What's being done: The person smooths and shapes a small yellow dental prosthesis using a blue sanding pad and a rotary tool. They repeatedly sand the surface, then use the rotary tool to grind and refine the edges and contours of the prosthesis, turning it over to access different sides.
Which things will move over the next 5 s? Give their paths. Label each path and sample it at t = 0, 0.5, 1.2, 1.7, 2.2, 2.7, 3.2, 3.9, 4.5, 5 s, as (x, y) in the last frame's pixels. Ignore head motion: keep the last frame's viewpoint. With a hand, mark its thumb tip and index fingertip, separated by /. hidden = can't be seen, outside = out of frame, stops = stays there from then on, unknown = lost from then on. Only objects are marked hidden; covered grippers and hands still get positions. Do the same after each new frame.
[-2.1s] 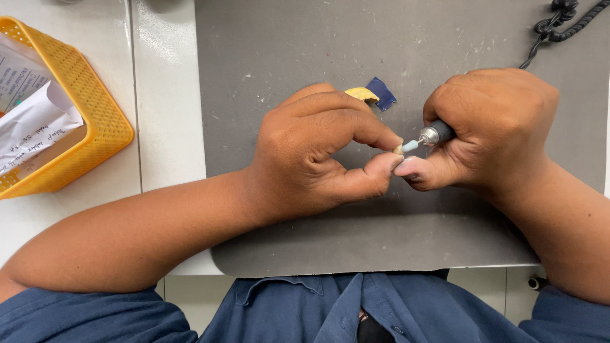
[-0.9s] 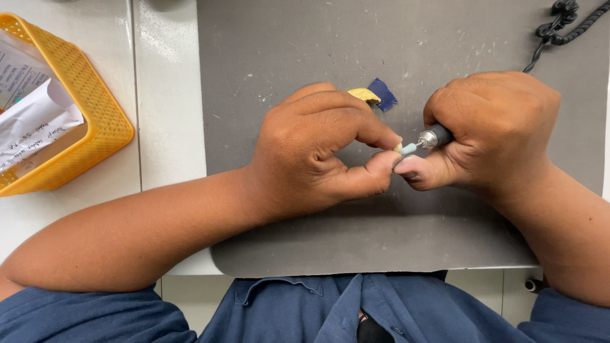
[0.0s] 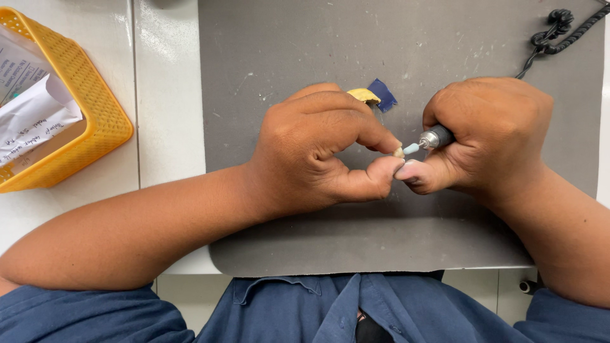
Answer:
black rotary tool with blue bit: (437, 137) (435, 138) (436, 137) (442, 136) (437, 137) (433, 138) (462, 124) (446, 87) (416, 102) (416, 102)
small ivory dental crown: (398, 152) (398, 151) (401, 151) (401, 151) (402, 152) (399, 150) (389, 143) (378, 99) (402, 107) (421, 113)
yellow dental arch model: (362, 94) (362, 94) (362, 94) (362, 94) (362, 94) (362, 94) (362, 94) (362, 94) (362, 94) (347, 118)
left hand: (394, 160)/(383, 150) (393, 159)/(383, 151) (393, 158)/(384, 150) (392, 156)/(386, 148) (394, 156)/(388, 149) (389, 155)/(382, 147) (385, 150)/(379, 141) (376, 109)/(369, 104) (375, 162)/(383, 150) (340, 138)/(349, 110)
right hand: (388, 168)/(447, 132) (388, 169)/(445, 133) (390, 170)/(446, 133) (390, 171)/(446, 132) (388, 171)/(446, 133) (386, 168)/(448, 133) (416, 138)/(457, 121) (433, 102)/(444, 74) (388, 156)/(396, 152) (425, 122)/(429, 110)

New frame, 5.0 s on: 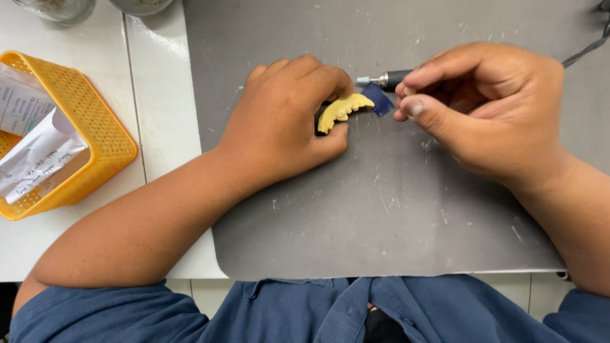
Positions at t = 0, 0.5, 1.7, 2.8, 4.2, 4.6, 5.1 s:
small ivory dental crown: (408, 91) (418, 88) (427, 70) (400, 92) hidden (406, 115) (411, 102)
yellow dental arch model: (342, 108) (355, 97) (351, 83) (362, 103) (355, 95) (357, 102) (361, 107)
left hand: (337, 128)/(342, 99) (362, 101)/(352, 88) (348, 97)/(359, 46) (359, 113)/(370, 68) (339, 102)/(370, 48) (343, 103)/(371, 56) (347, 115)/(373, 64)
right hand: (412, 100)/(415, 87) (424, 100)/(427, 86) (441, 71)/(429, 65) (408, 98)/(405, 84) (406, 144)/(407, 132) (423, 111)/(411, 100) (420, 106)/(421, 93)

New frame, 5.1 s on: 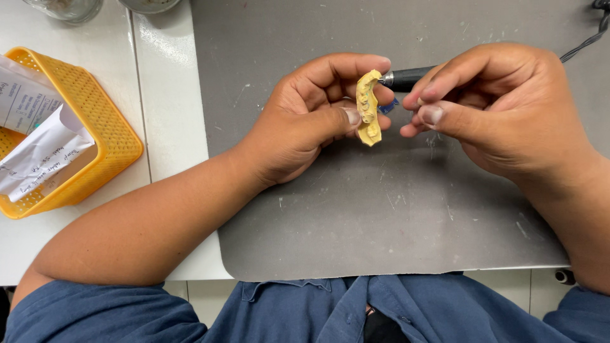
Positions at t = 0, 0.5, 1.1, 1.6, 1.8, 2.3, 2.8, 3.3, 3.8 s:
small ivory dental crown: (420, 102) (408, 105) hidden hidden hidden hidden hidden hidden hidden
yellow dental arch model: (368, 108) (376, 109) (387, 112) (387, 109) (388, 111) (402, 82) (403, 91) (407, 89) (409, 91)
left hand: (355, 115)/(382, 64) (369, 120)/(382, 72) (382, 139)/(386, 83) (382, 135)/(387, 84) (388, 141)/(388, 88) (407, 113)/(410, 27) (404, 120)/(415, 36) (409, 124)/(424, 44) (417, 126)/(439, 39)
right hand: (429, 107)/(431, 94) (420, 108)/(416, 95) (408, 118)/(413, 70) (409, 123)/(402, 67) (408, 123)/(399, 60) (429, 86)/(417, 76) (427, 93)/(427, 86) (429, 92)/(431, 87) (436, 90)/(438, 79)

